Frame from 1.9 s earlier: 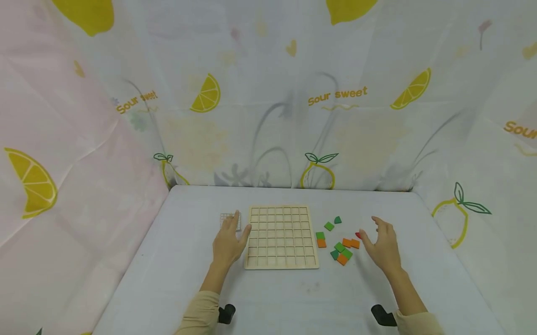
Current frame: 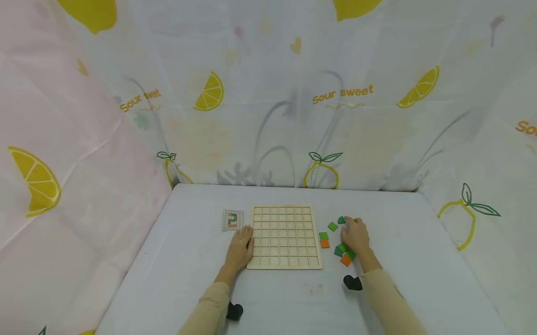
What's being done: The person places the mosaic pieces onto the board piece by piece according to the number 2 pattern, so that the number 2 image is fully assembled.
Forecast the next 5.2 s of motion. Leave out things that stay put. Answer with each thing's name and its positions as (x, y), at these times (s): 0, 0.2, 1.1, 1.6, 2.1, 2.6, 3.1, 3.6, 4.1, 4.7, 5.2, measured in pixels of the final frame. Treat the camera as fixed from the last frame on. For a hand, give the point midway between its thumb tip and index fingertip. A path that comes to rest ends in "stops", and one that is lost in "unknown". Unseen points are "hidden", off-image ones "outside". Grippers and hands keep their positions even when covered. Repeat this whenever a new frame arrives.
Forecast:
dark green quarter-circle tile: (341, 221) (341, 220) (344, 219) (342, 219) (342, 221) (342, 221) (337, 219) (298, 214) (291, 216) stops
right hand: (342, 224) (340, 222) (338, 219) (338, 220) (336, 223) (334, 221) (331, 219) (294, 214) (286, 216) stops

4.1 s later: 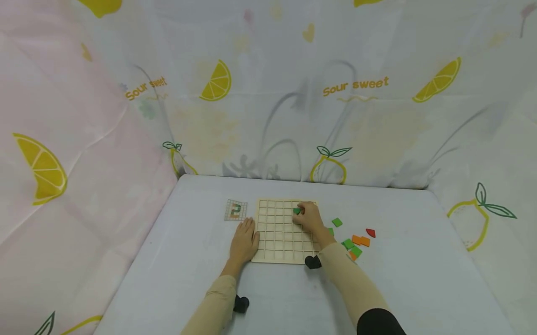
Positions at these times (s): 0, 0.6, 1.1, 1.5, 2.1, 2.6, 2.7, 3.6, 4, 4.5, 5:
light green square tile: (337, 222) (337, 222) (337, 222) (337, 222) (337, 222) (337, 222) (337, 223) (292, 212) (287, 211) stops
right hand: (292, 211) (291, 214) (289, 213) (289, 214) (334, 216) (335, 224) (335, 225) (287, 213) (283, 214) stops

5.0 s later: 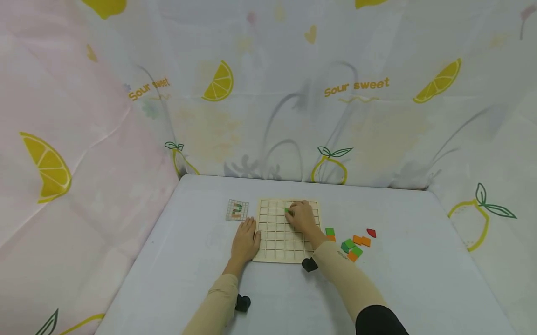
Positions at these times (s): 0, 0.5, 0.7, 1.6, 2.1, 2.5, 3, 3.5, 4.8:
orange square tile: (366, 241) (366, 241) (366, 241) (366, 240) (365, 240) (354, 229) (293, 210) (280, 212) (280, 211)
right hand: (283, 213) (313, 208) (342, 216) (361, 241) (362, 242) (348, 230) (288, 213) (275, 214) (273, 212)

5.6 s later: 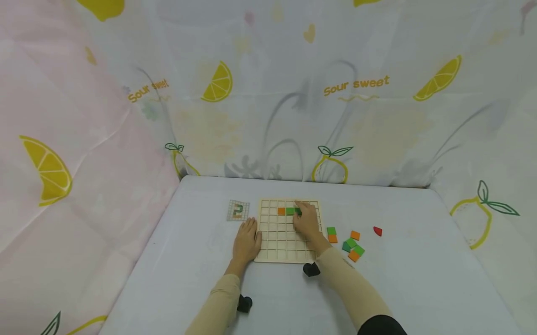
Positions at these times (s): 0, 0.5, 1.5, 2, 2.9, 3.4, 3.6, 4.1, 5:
light green square tile: (359, 249) (359, 249) (360, 248) (356, 251) (323, 225) (301, 217) stops
right hand: (289, 209) (292, 212) (349, 243) (349, 250) (319, 225) (297, 217) stops

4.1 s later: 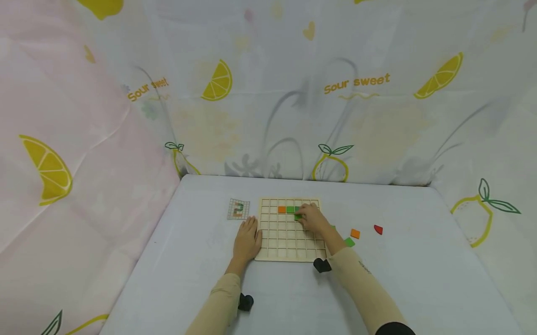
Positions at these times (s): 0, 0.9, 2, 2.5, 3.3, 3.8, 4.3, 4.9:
dark green quarter-circle tile: (343, 246) (343, 246) (341, 247) (343, 247) (345, 249) (348, 250) (341, 240) (298, 222)
right hand: (292, 218) (295, 219) (334, 249) (337, 247) (340, 252) (343, 252) (335, 243) (292, 224)

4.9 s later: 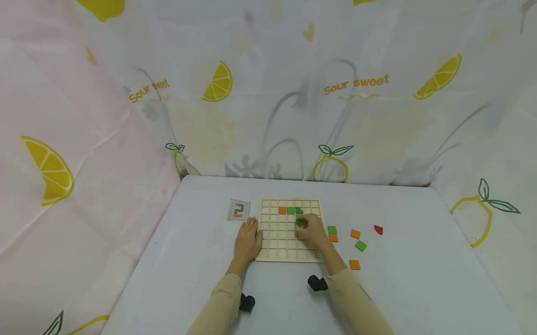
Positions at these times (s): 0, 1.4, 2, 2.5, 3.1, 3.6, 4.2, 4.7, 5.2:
light green square tile: (361, 246) (361, 246) (361, 246) (361, 244) (359, 243) (310, 226) (292, 225) stops
right hand: (293, 225) (293, 228) (327, 231) (361, 248) (357, 247) (309, 228) (288, 227) (285, 228) (285, 229)

